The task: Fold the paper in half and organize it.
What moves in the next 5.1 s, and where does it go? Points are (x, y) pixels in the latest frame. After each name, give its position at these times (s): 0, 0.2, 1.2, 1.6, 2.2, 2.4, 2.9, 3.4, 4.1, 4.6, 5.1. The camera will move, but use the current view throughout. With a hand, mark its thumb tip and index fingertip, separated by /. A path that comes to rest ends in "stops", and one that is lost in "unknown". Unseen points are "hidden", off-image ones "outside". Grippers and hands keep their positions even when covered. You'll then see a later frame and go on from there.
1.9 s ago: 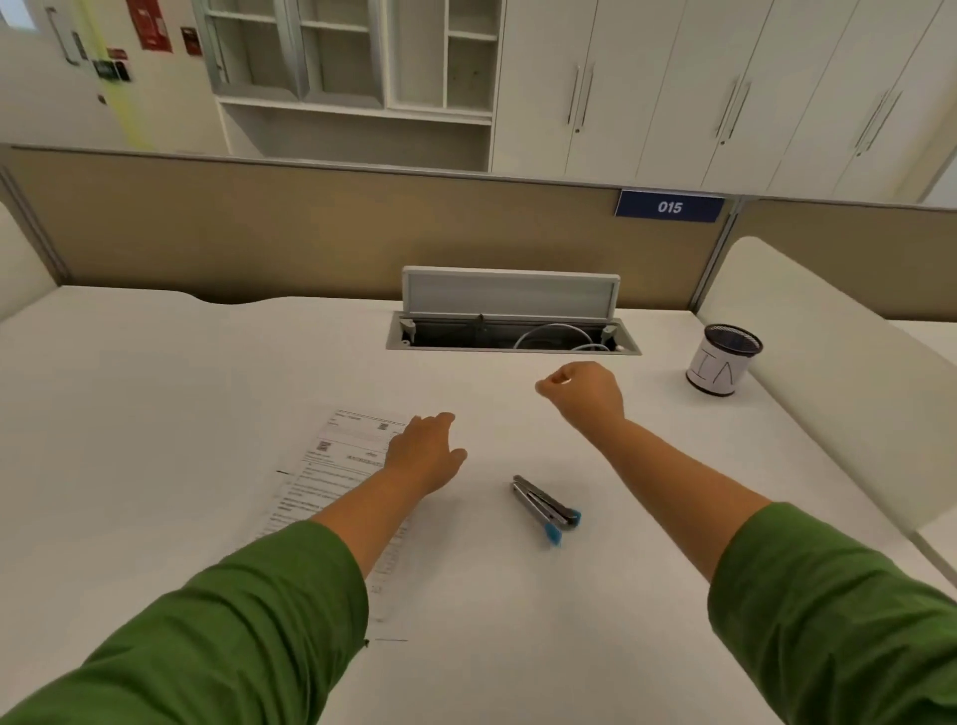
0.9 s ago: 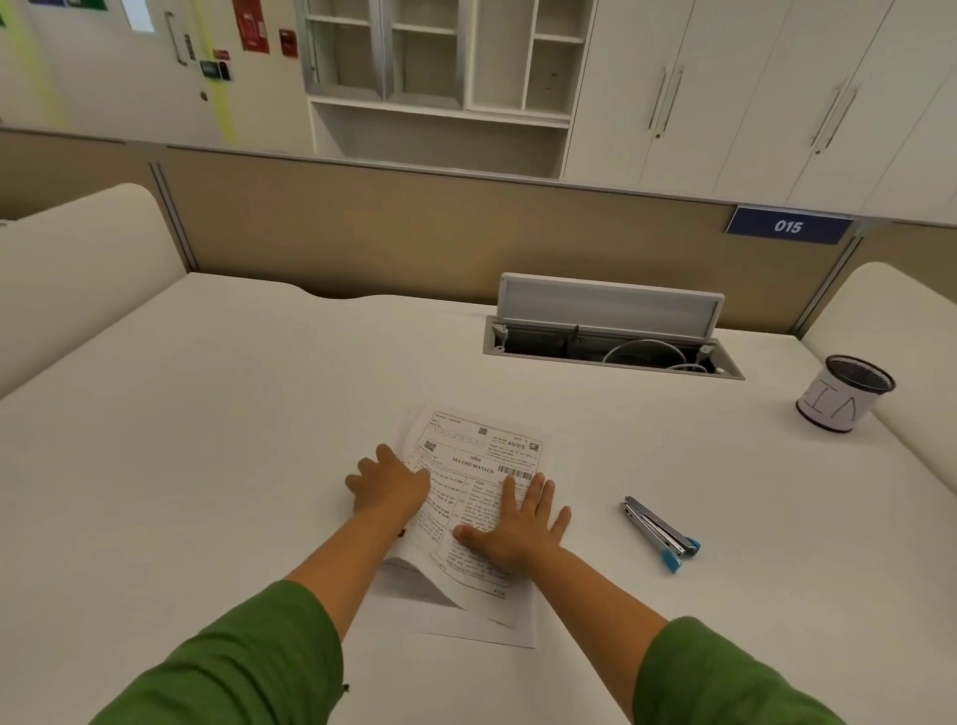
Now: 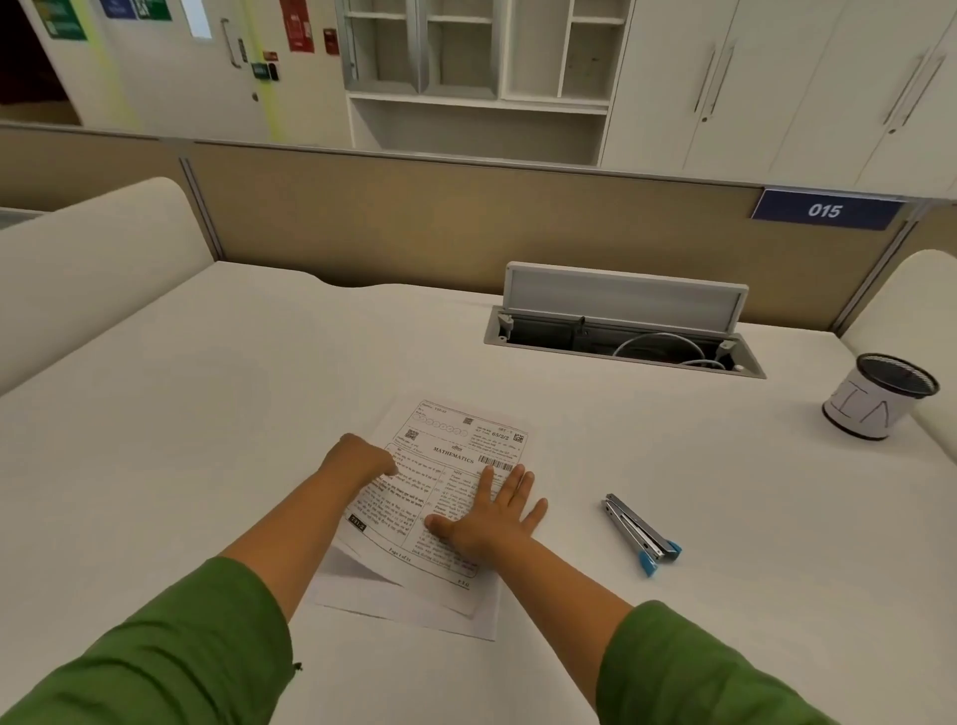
stack of printed papers: (431, 505) (431, 507) (399, 424) (410, 406) (407, 399) (414, 420) (421, 411) (423, 414) (441, 382) (420, 352) (407, 374)
left hand: (395, 475)/(361, 458) (397, 475)/(371, 465) (359, 438)/(361, 423) (374, 436)/(372, 418) (318, 391)/(327, 372) (322, 421)/(333, 398) (331, 422)/(339, 395) (338, 430)/(344, 400) (380, 438)/(379, 420) (349, 399)/(356, 381) (359, 423)/(362, 393)
right hand: (423, 521)/(491, 465) (422, 522)/(492, 467) (483, 462)/(569, 481) (443, 468)/(462, 455) (497, 426)/(505, 413) (492, 449)/(505, 431) (496, 444)/(511, 421) (501, 446)/(516, 422) (443, 450)/(458, 441) (468, 417)/(468, 403) (469, 433)/(464, 417)

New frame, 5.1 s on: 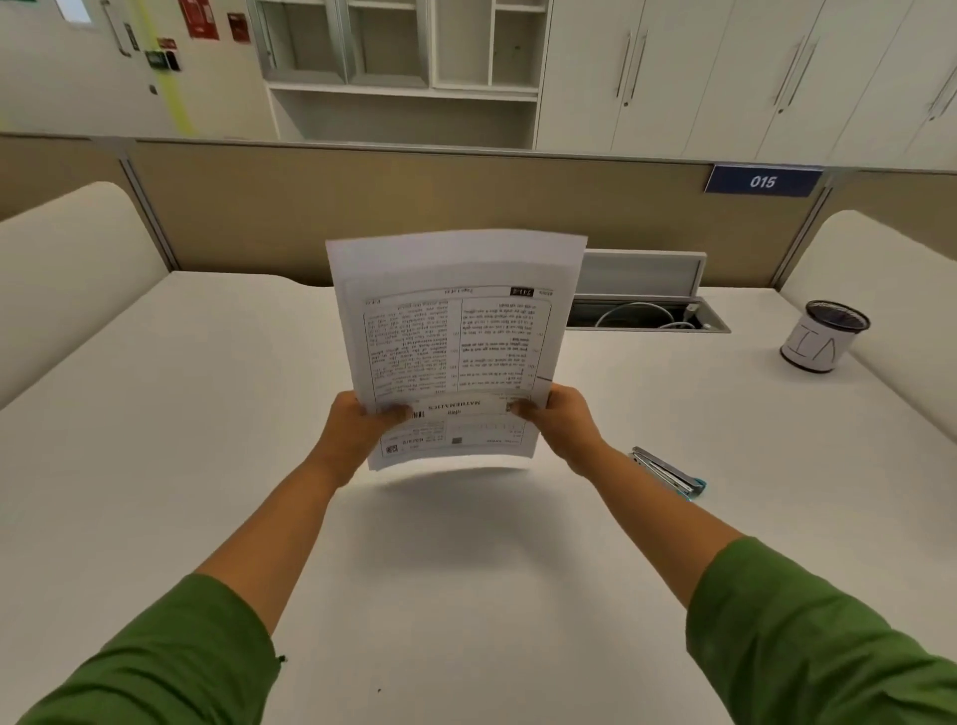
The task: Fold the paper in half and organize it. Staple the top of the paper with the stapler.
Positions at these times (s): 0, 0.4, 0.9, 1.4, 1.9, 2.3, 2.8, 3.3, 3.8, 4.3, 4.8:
stack of printed papers: (456, 356) (454, 368) (466, 342) (466, 363) (498, 419) (516, 417) (506, 442) (508, 447) (502, 451) stops
silver and blue stapler: (668, 472) (668, 472) (668, 472) (668, 472) (668, 472) (668, 472) (668, 472) (668, 472) (668, 472) (672, 476) (660, 443)
left hand: (412, 409)/(409, 380) (421, 429)/(418, 393) (415, 416)/(418, 382) (389, 391)/(402, 388) (440, 352)/(443, 359) (420, 335)/(371, 280) (430, 382)/(443, 381) (445, 382)/(451, 377) (442, 377)/(448, 375) (449, 370)/(457, 369) (462, 371)/(471, 370)
right hand: (515, 405)/(507, 392) (516, 421)/(511, 407) (517, 420)/(509, 406) (533, 372)/(592, 336) (484, 359)/(489, 351) (531, 369)/(539, 369) (546, 419)/(550, 418) (546, 433)/(550, 430) (541, 439)/(545, 436) (646, 475)/(666, 435) (639, 457)/(644, 417)

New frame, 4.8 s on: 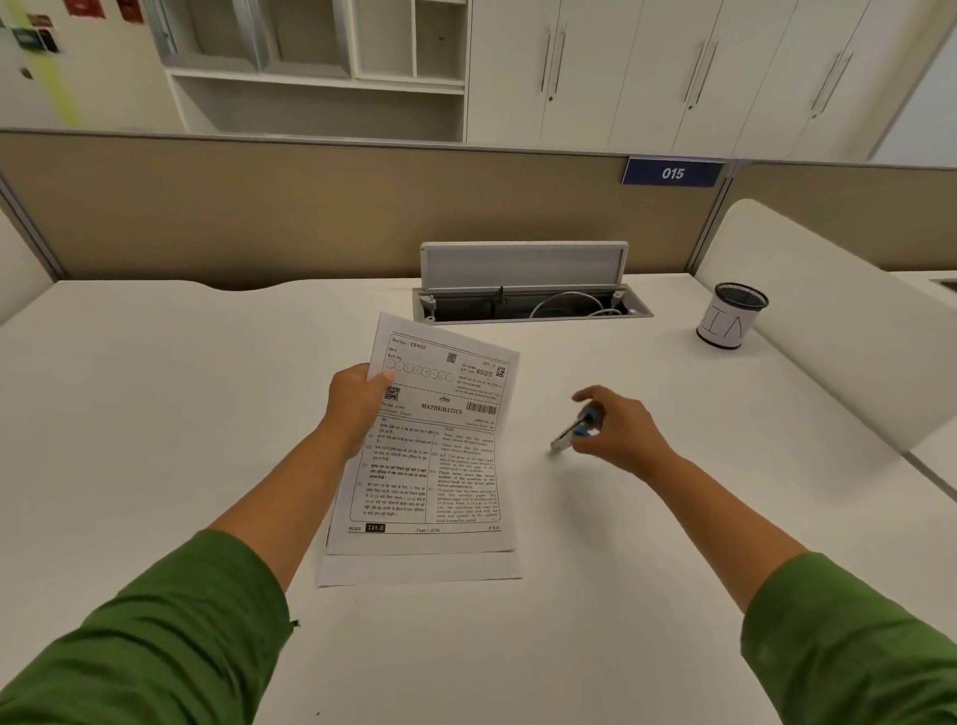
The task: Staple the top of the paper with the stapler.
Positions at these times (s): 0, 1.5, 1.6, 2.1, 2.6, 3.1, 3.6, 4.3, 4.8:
stack of printed papers: (431, 448) (415, 475) (413, 481) (414, 487) (411, 474) (409, 469) (415, 469) (411, 434) (424, 408)
silver and blue stapler: (577, 429) (497, 326) (496, 322) (467, 347) (461, 337) (552, 362) (579, 427) (581, 436) (581, 436)
left hand: (390, 371)/(400, 370) (412, 371)/(422, 376) (416, 376)/(427, 383) (428, 378)/(437, 388) (422, 368)/(432, 378) (407, 366)/(417, 371) (400, 367)/(409, 375) (356, 360)/(363, 360) (326, 369)/(327, 374)
right hand: (570, 442)/(573, 403) (472, 334)/(483, 327) (469, 329)/(489, 319) (441, 362)/(455, 341) (433, 343)/(452, 345) (527, 362)/(547, 377) (580, 434)/(590, 428) (473, 468)/(473, 467) (485, 438)/(486, 443)

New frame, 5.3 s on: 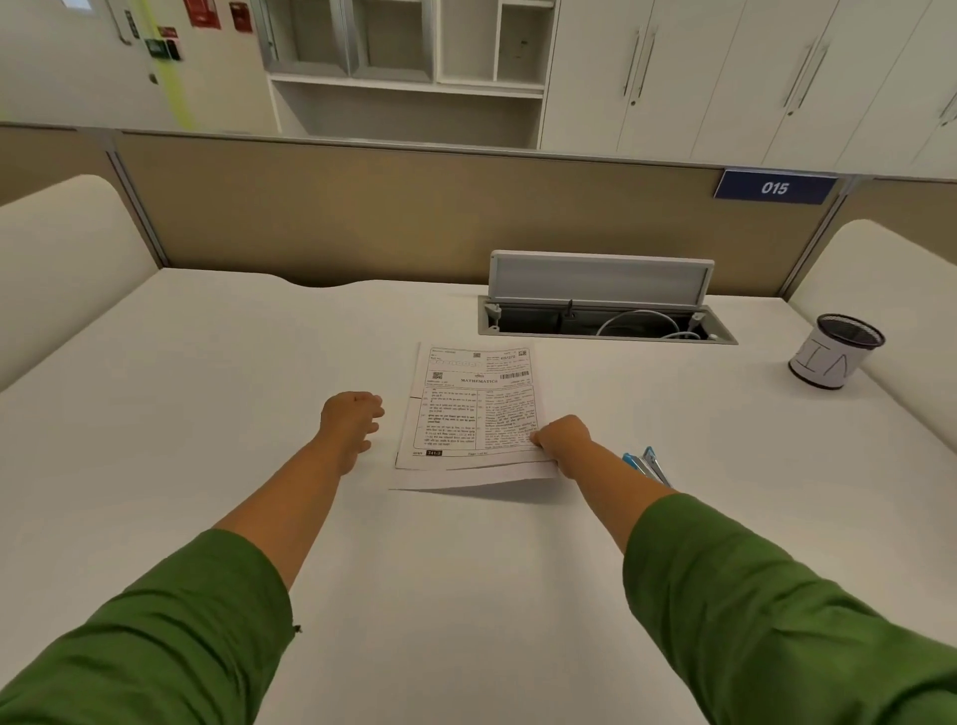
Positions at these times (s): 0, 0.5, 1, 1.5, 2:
silver and blue stapler: (648, 468) (648, 468) (658, 486) (648, 440) (591, 389)
left hand: (377, 397)/(378, 397) (375, 399)/(378, 398) (420, 402)/(425, 404) (451, 402)/(457, 403) (434, 406)/(437, 399)
right hand: (533, 436)/(544, 438) (528, 423)/(538, 428) (621, 460)/(661, 438) (637, 452)/(663, 448) (589, 403)/(601, 402)

